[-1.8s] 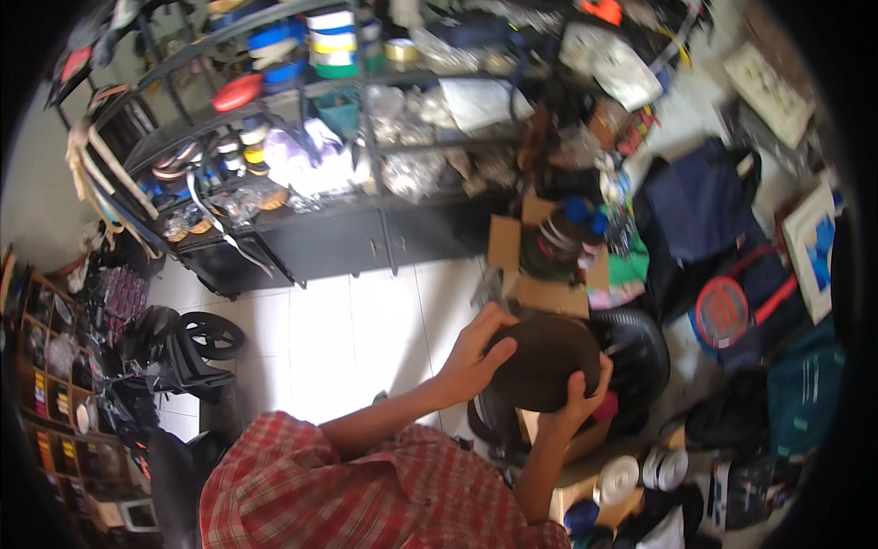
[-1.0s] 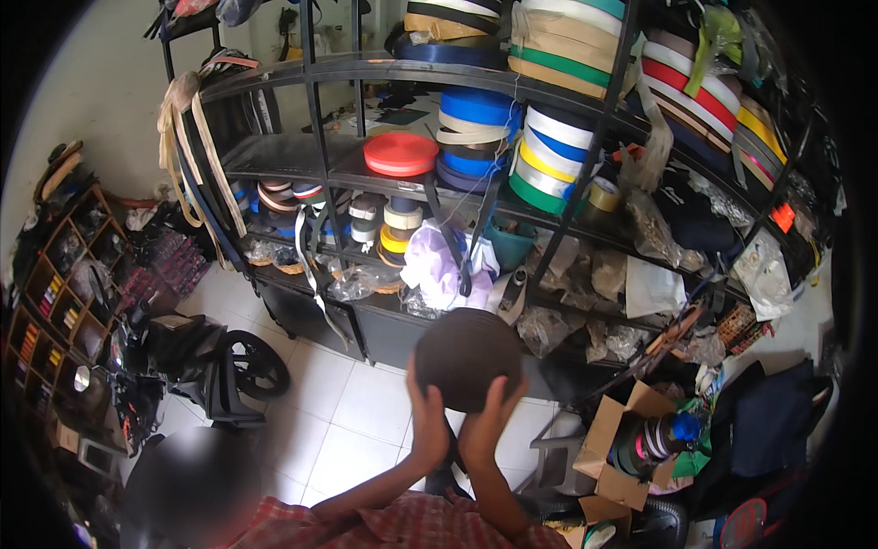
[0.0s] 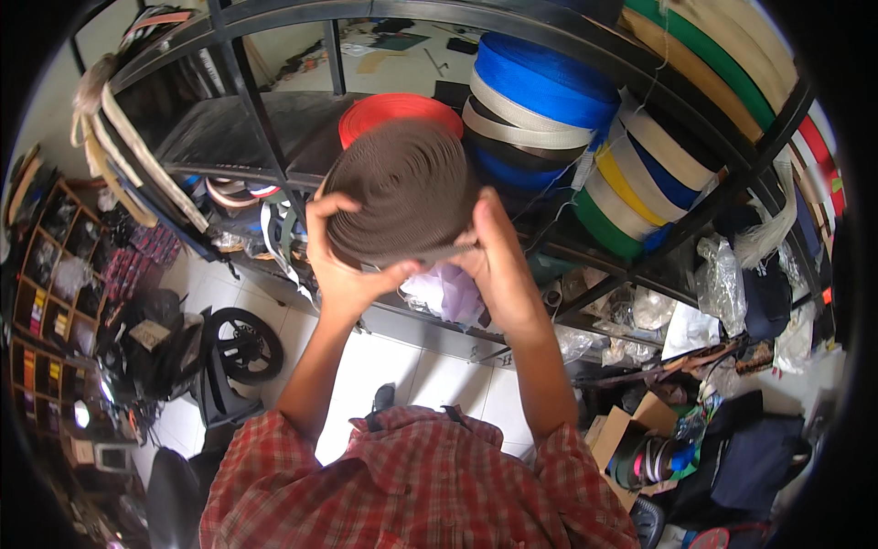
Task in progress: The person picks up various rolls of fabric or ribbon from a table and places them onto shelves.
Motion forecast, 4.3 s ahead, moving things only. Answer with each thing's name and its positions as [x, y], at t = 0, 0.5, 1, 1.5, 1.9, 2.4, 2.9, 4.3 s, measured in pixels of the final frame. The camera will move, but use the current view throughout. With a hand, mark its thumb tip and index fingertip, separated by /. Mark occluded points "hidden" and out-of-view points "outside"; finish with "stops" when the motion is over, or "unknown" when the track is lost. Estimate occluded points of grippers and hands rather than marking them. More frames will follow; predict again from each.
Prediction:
dark brown webbing roll: [401, 192] [439, 47] [492, 49] [541, 55] [535, 57] hidden hidden hidden
left hand: [421, 263]/[353, 201] [433, 56]/[402, 38] [537, 50]/[533, 27] [578, 64]/[563, 37] [566, 64]/[539, 24] [471, 220]/[483, 177] [513, 524]/[516, 521] outside
right hand: [464, 210]/[451, 203] [568, 106]/[601, 87] [550, 82]/[589, 70] [606, 76]/[626, 76] [620, 97]/[619, 94] [555, 306]/[557, 298] outside outside

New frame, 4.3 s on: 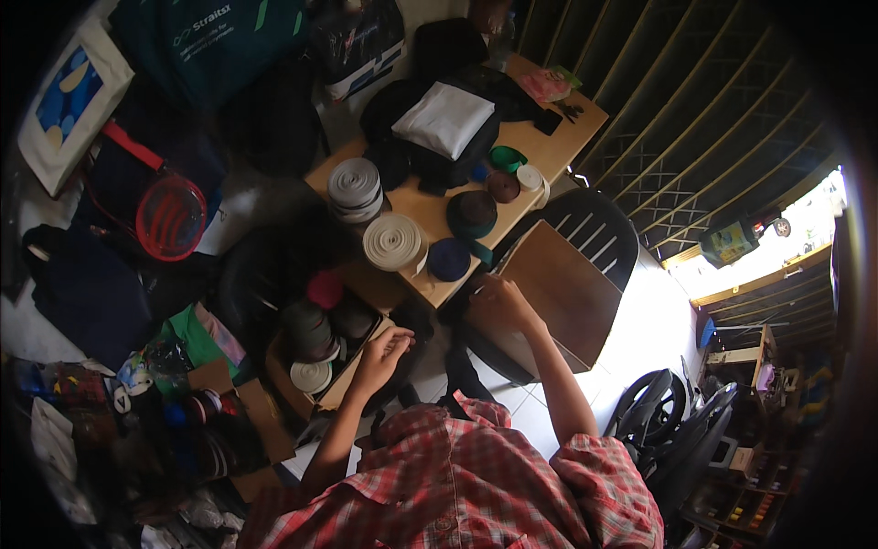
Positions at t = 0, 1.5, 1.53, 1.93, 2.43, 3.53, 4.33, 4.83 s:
dark green webbing roll: [472, 213] [472, 220] [474, 217] [489, 130] [405, 342] [417, 375] [461, 272] [481, 293]
left hand: [406, 339]/[412, 335] [461, 225]/[449, 226] [460, 224]/[448, 224] [466, 174]/[446, 165] [340, 363]/[327, 329] [370, 369]/[362, 350] [451, 277]/[408, 237] [380, 261]/[368, 272]
right hand: [473, 300]/[475, 287] [477, 224]/[489, 213] [477, 220]/[487, 210] [503, 135]/[504, 114] [412, 319]/[386, 274] [417, 339]/[407, 323] [457, 278]/[428, 256] [474, 295]/[461, 284]

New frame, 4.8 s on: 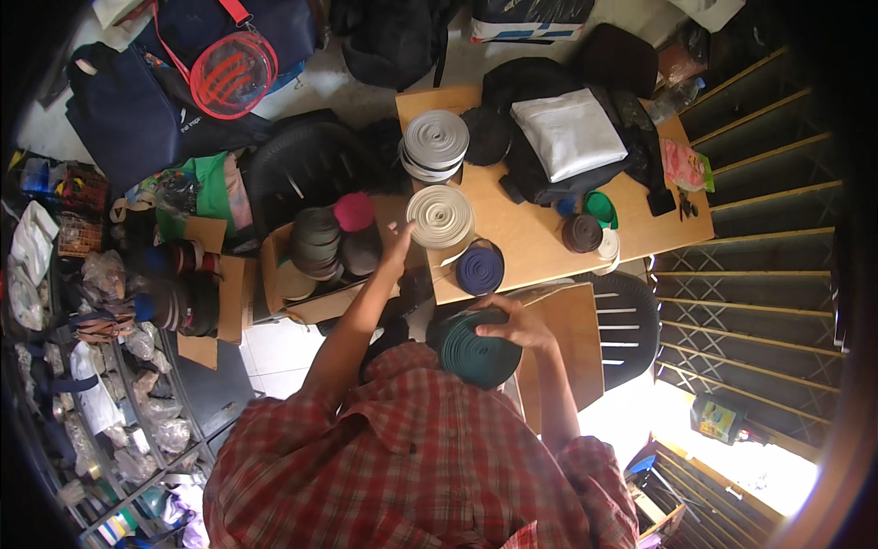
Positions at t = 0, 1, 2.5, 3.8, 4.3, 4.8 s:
dark green webbing roll: [480, 347] [428, 324] [201, 543] outside stops
cream webbing roll: [440, 215] [320, 347] outside outside outside outside
left hand: [422, 225]/[406, 223] [322, 343]/[303, 339] outside outside outside outside
right hand: [476, 335]/[473, 314] [420, 301]/[417, 284] [185, 532]/[185, 528] outside outside outside

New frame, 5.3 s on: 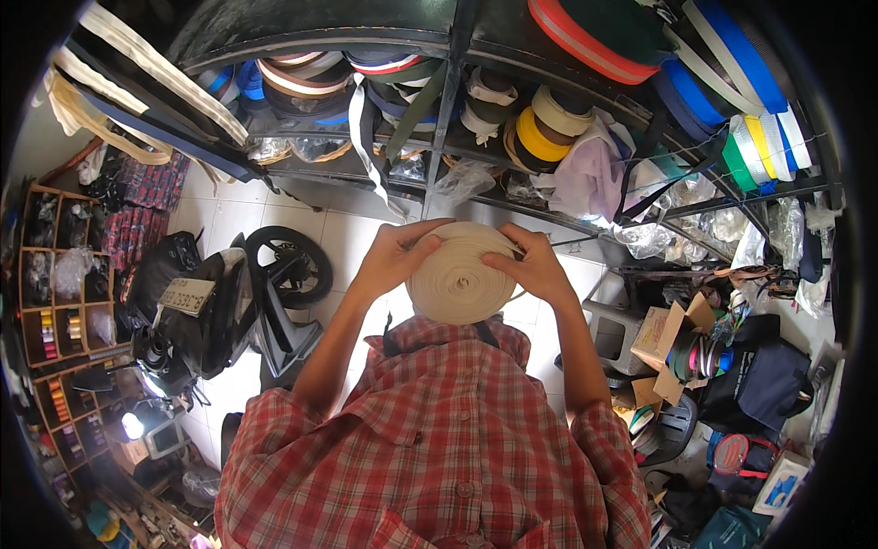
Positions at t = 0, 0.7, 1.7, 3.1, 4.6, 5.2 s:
cream webbing roll: [461, 274] [451, 261] [478, 194] outside [642, 0] [642, 0]
left hand: [440, 238]/[449, 225] [439, 216]/[443, 207] [411, 179]/[420, 167] outside outside outside
right hand: [482, 259]/[490, 245] [479, 248]/[484, 239] [529, 219]/[531, 197] [637, 36]/[660, 29] [651, 64]/[664, 46] [687, 133]/[685, 118]

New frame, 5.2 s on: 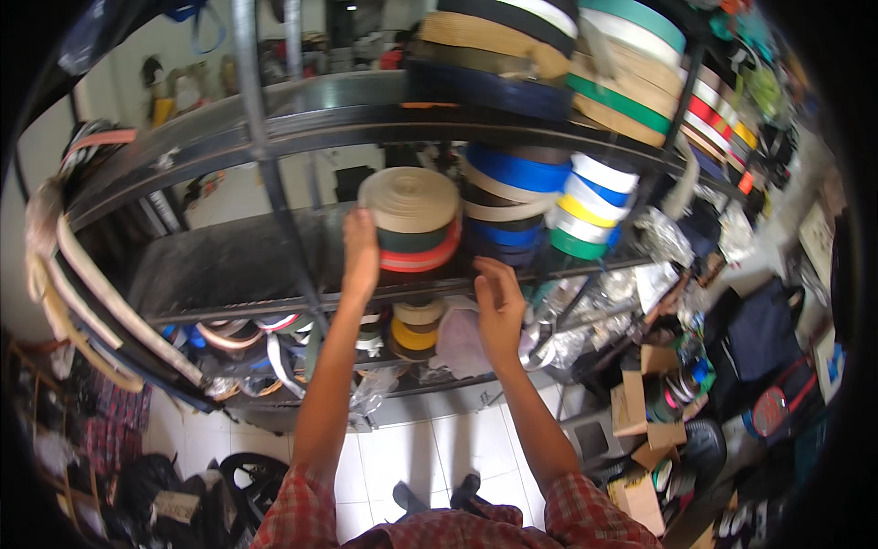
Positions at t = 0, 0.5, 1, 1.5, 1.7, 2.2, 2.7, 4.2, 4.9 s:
navy blue webbing roll: hidden outside outside outside outside outside outside outside [690, 502]
left hand: [366, 214]/[359, 209] [480, 379]/[473, 358] [639, 515]/[638, 515] [690, 521]/[672, 533] [700, 516]/[695, 518] [711, 521]/[703, 525] outside [700, 543]/[698, 541] [686, 520]/[683, 487]

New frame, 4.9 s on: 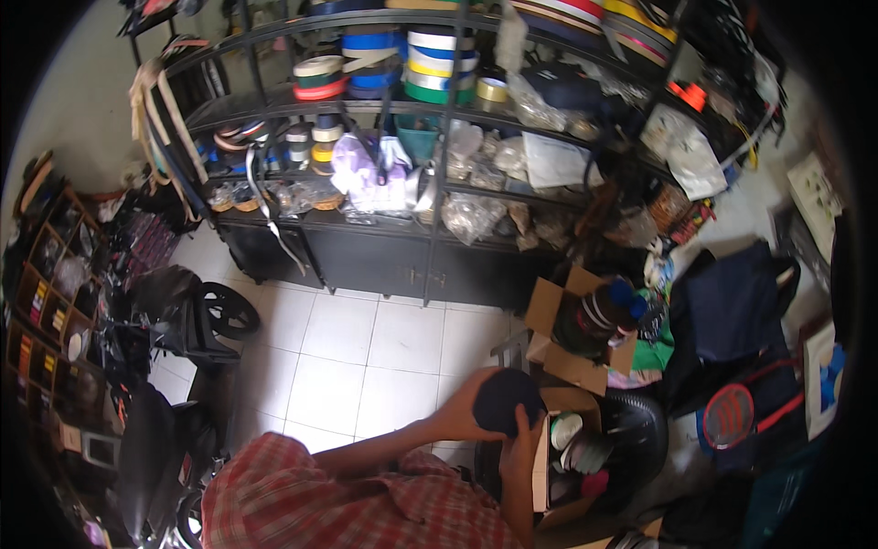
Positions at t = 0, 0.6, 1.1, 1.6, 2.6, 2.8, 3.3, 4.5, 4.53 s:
navy blue webbing roll: [506, 402] [386, 261] [319, 119] [305, 50] [315, 58] [315, 58] hidden hidden hidden
left hand: [501, 437]/[499, 368] [402, 304]/[364, 249] [334, 138]/[299, 130] [320, 58]/[290, 52] [333, 124]/[337, 123] [395, 191]/[389, 215] [509, 407]/[503, 416] outside outside
right hand: [524, 407]/[530, 400] [412, 275]/[416, 274] [365, 147]/[354, 150] [317, 123]/[312, 126] [413, 208]/[413, 208] [462, 308]/[454, 310] [479, 470]/[481, 463] outside outside

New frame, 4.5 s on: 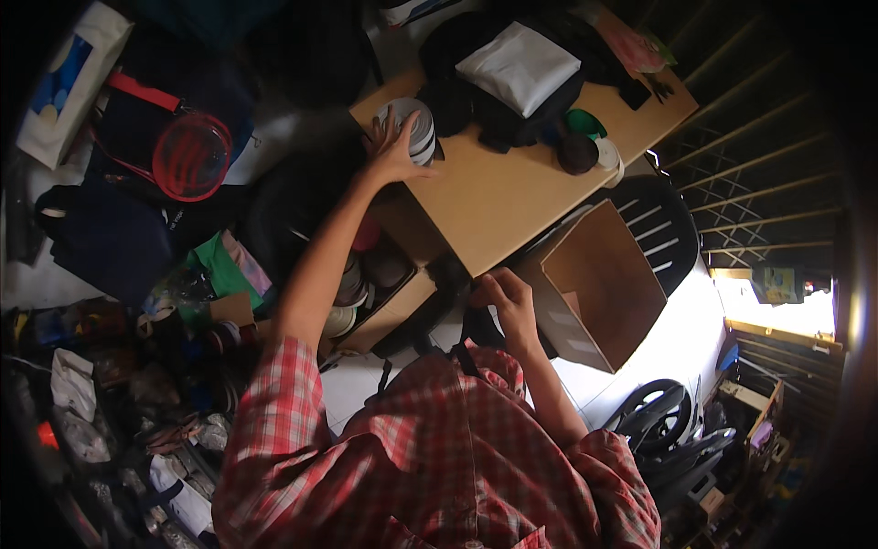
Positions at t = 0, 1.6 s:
right hand: [487, 279]/[479, 286] [406, 159]/[406, 140]

